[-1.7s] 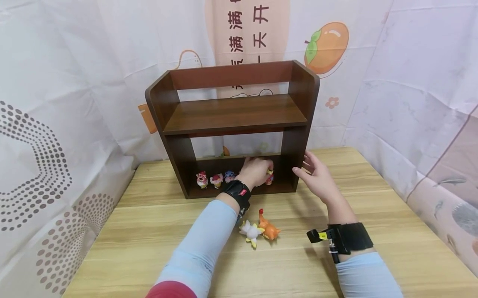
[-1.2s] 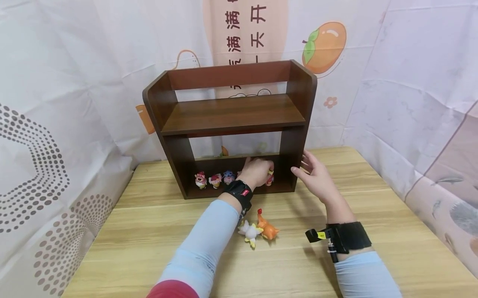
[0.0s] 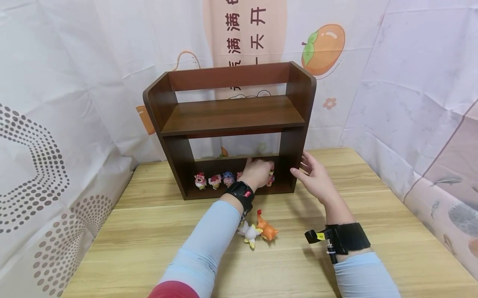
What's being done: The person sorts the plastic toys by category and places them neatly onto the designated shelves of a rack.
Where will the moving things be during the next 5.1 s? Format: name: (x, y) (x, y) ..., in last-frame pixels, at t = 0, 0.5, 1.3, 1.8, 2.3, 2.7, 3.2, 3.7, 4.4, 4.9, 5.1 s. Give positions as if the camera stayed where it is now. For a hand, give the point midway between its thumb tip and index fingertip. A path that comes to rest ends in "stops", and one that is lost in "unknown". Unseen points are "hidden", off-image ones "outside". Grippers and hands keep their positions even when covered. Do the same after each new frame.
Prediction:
left hand: (277, 175) (278, 171) (266, 165) (249, 174) (228, 184) (224, 186) (225, 194) (226, 200) (230, 209) (235, 211) (237, 214)

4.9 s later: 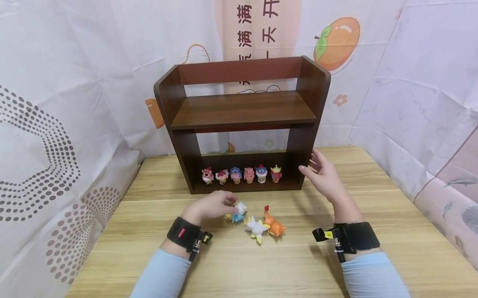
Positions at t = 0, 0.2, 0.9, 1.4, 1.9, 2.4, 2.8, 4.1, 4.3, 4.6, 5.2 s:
Pikachu figure in white and blue hood: (238, 214) (238, 214) (241, 213) (242, 214) (239, 211) (235, 199) (231, 189) (219, 173) (215, 170) (209, 165) (202, 152)
left hand: (242, 207) (244, 209) (245, 210) (247, 214) (243, 212) (238, 202) (237, 189) (225, 173) (221, 170) (215, 165) (210, 151)

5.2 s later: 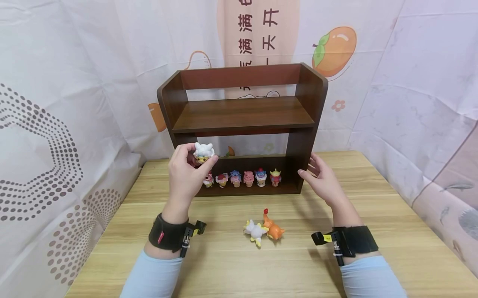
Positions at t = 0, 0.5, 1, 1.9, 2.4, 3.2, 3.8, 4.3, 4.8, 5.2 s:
Pikachu figure in white and blue hood: (203, 155) (198, 139) (197, 128) (195, 115) (197, 111) (198, 108) (200, 107) stops
left hand: (210, 154) (206, 137) (203, 126) (200, 112) (202, 109) stops

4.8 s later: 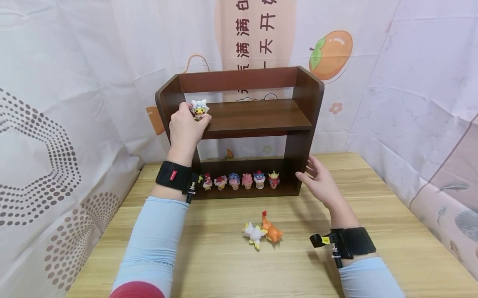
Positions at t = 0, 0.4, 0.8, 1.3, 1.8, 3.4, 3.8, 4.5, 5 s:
left hand: (203, 111) (200, 109) (197, 110) (205, 129) (220, 149) (257, 232) (259, 239) stops

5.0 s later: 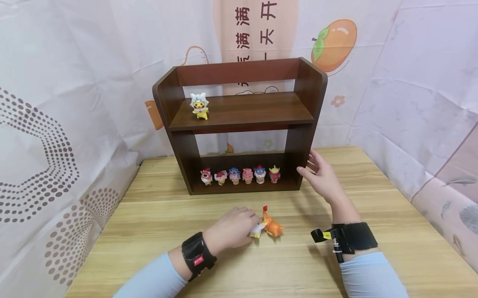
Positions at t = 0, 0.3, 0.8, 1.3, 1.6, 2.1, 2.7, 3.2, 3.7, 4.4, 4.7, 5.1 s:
Pikachu figure in white hood with pointed yellow ears: (257, 229) (257, 229) (258, 231) (258, 229) (257, 225) (253, 214) (246, 202) (240, 193) (236, 189) (232, 174) (231, 167) (232, 160)
left hand: (258, 235) (259, 236) (260, 236) (259, 235) (258, 229) (260, 217) (253, 205) (248, 196) (244, 191) (239, 176) (238, 169) (239, 162)

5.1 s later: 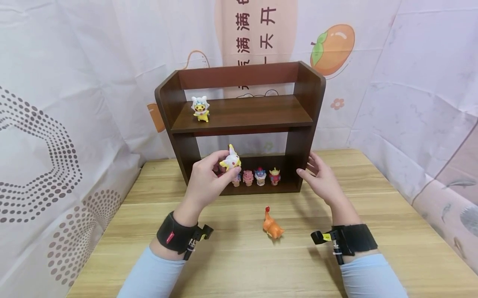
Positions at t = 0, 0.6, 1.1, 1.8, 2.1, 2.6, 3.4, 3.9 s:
Pikachu figure in white hood with pointed yellow ears: (232, 161) (232, 147) (229, 132) (229, 117) (230, 114) (233, 108) (237, 106) (237, 107)
left hand: (239, 164) (240, 148) (236, 133) (235, 117) (237, 114) (239, 108) (243, 107) (243, 111)

